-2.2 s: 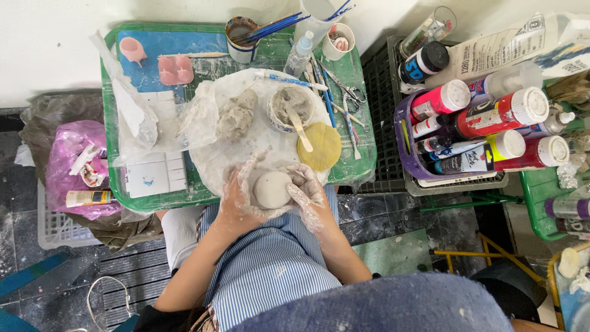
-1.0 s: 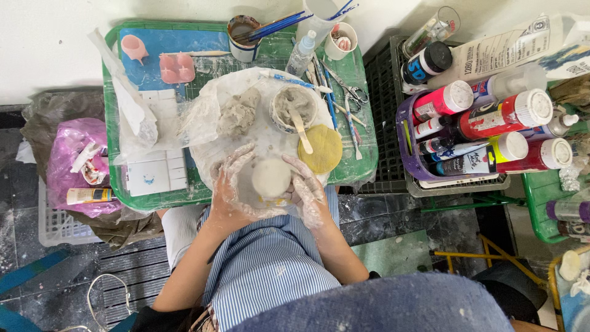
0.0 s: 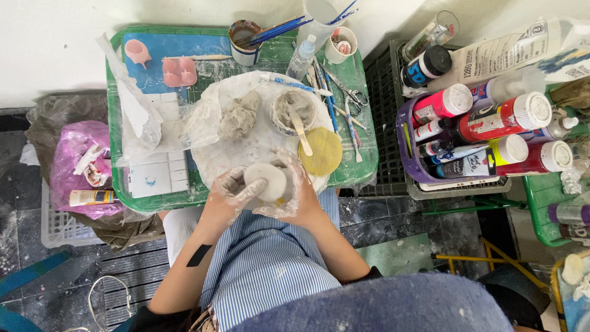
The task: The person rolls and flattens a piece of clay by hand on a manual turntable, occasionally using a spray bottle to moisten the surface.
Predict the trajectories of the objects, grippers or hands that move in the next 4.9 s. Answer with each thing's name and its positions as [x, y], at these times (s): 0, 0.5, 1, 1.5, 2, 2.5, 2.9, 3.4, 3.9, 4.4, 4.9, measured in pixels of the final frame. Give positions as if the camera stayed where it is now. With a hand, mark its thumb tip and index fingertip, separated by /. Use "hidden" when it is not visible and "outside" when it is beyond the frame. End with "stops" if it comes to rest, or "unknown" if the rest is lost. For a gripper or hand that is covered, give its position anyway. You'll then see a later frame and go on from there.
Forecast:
flat round clay disc: [265, 183] [270, 189] [273, 185] [278, 190] [274, 195] [270, 195] [249, 185] [251, 184] [247, 181] [224, 187] [181, 176]
left hand: [262, 185]/[262, 176] [269, 193]/[265, 179] [272, 192]/[267, 182] [251, 167]/[280, 171] [240, 164]/[280, 172] [234, 162]/[273, 168] [221, 161]/[267, 165] [224, 170]/[253, 149] [217, 166]/[253, 151] [189, 167]/[232, 162] [155, 173]/[177, 152]
right hand: [256, 210]/[278, 155] [255, 207]/[268, 166] [256, 207]/[270, 164] [259, 213]/[272, 168] [259, 223]/[266, 173] [253, 222]/[257, 172] [270, 221]/[272, 162] [252, 218]/[271, 157] [249, 216]/[274, 153] [252, 205]/[257, 162] [238, 140]/[241, 101]

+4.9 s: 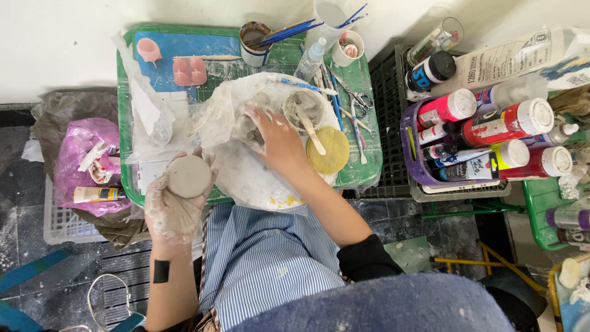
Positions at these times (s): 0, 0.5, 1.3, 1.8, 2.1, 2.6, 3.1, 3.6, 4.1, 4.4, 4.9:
flat round clay disc: [189, 176] [208, 167] [240, 172] [242, 174] [241, 170] [241, 171] [244, 170] [244, 170] [238, 166] stops
small gray clay lump: hidden [272, 168] [303, 181] [304, 184] [300, 182] [298, 184] [297, 186] [295, 188] [289, 187] stops
left hand: [165, 173]/[186, 152] [184, 153]/[204, 142] [243, 181]/[246, 159] [249, 196]/[228, 152] [258, 187]/[229, 147] [262, 174]/[237, 141] [264, 175]/[241, 140] [256, 180]/[234, 143] [223, 180]/[212, 148] [208, 181]/[203, 149] [221, 201]/[205, 177]
right hand: [244, 143]/[249, 104] [264, 184]/[274, 149] [308, 182]/[299, 178] [290, 179]/[297, 171] [287, 178]/[291, 171] [285, 181]/[288, 174] [283, 182]/[288, 177] [280, 184]/[287, 179] [275, 185]/[279, 180] stops

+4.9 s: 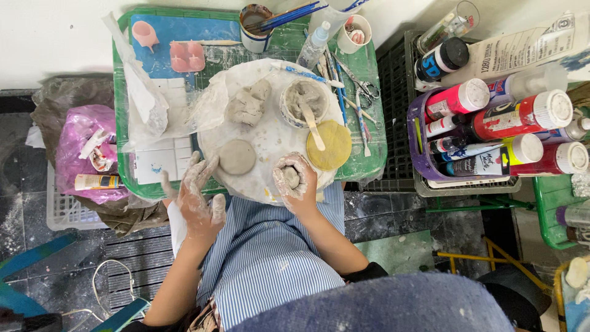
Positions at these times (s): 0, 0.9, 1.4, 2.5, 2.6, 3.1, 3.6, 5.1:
small gray clay lump: [290, 176] [285, 179] [286, 179] [289, 176] [286, 176] [285, 176] [295, 174] [256, 171]
left hand: [220, 192]/[204, 166] [267, 184]/[238, 140] [247, 184]/[225, 132] [257, 206]/[209, 163] [264, 211]/[211, 168] [243, 195]/[209, 167] [253, 170]/[223, 131] [238, 149]/[248, 175]
right hand: [275, 174]/[281, 168] [269, 177]/[274, 171] [270, 177]/[275, 169] [274, 173]/[279, 168] [271, 173]/[277, 168] [271, 172]/[276, 169] [281, 172]/[284, 168] [296, 189]/[293, 183]

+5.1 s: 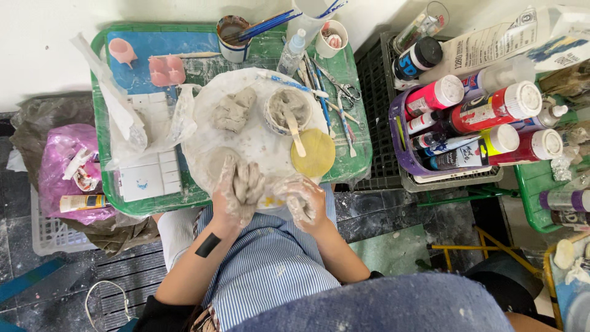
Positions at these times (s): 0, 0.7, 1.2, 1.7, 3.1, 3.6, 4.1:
small gray clay lump: [246, 181] [197, 158] [199, 158] [200, 157] [212, 134] [220, 125] [215, 122]
left hand: [227, 160]/[239, 185] [206, 170]/[183, 139] [206, 168]/[188, 141] [206, 166]/[189, 141] [217, 145]/[206, 119] [226, 138]/[214, 110] [219, 130]/[212, 105]
right hand: [287, 196]/[283, 190] [236, 126]/[240, 91] [243, 121]/[234, 104] [232, 132]/[223, 100] [248, 139]/[236, 110] [252, 137]/[250, 112] [240, 169]/[239, 156]

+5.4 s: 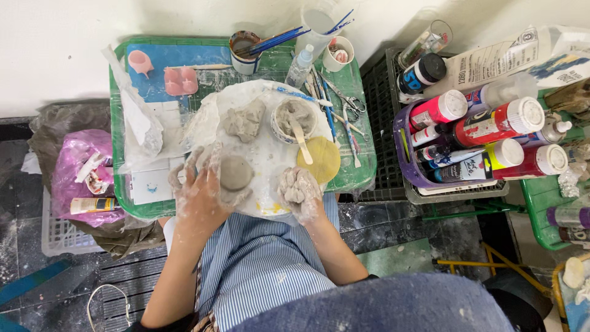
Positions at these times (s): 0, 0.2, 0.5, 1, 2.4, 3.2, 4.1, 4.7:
flat round clay disc: [234, 172] [237, 174] [239, 177] [238, 176] [231, 165] [239, 159] stops
rough gray clay piece: [295, 187] [300, 181] [300, 180] [299, 187] [303, 177] [308, 187] [254, 185] [271, 178]
round yellow sponge: [319, 160] [319, 160] [319, 160] [319, 160] [319, 160] [319, 160] [331, 137] [330, 114]
left hand: [249, 192]/[219, 148] [250, 188]/[226, 151] [248, 191]/[231, 156] [251, 193]/[239, 156] [244, 178]/[214, 144] [260, 198]/[242, 162] [252, 190]/[235, 173] [276, 190]/[266, 167]
right hand: [302, 178]/[294, 184] [310, 169]/[301, 176] [314, 160]/[300, 170] [314, 169]/[301, 176] [304, 174]/[301, 164] [290, 209]/[310, 168] [313, 159]/[340, 127] [337, 122]/[342, 116]

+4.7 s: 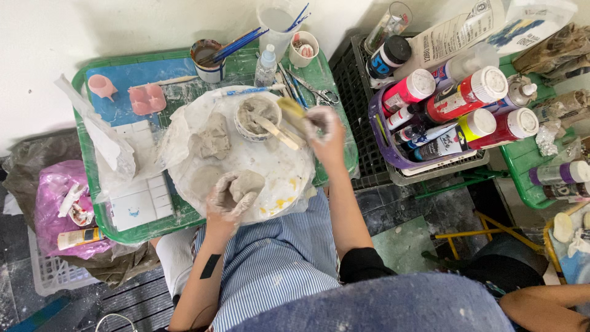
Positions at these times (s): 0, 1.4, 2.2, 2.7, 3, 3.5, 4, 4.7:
rough gray clay piece: [246, 185] [283, 195] [264, 193] [275, 188] [288, 183] [285, 187] [295, 182] [283, 185]
round yellow sponge: [294, 114] [296, 128] stops
left hand: [253, 197]/[239, 175] [265, 212]/[267, 192] [204, 171]/[208, 186] [263, 187]/[264, 176] [263, 181]/[249, 188] [260, 177]/[249, 186] [276, 194]/[274, 187] [263, 196]/[274, 180]
right hand: [305, 121]/[309, 114] [293, 176]/[286, 170] [271, 175]/[266, 175] [289, 176]/[284, 174] [292, 180]/[292, 168] [290, 174]/[288, 166] [304, 174]/[304, 171] [276, 174]/[278, 172]

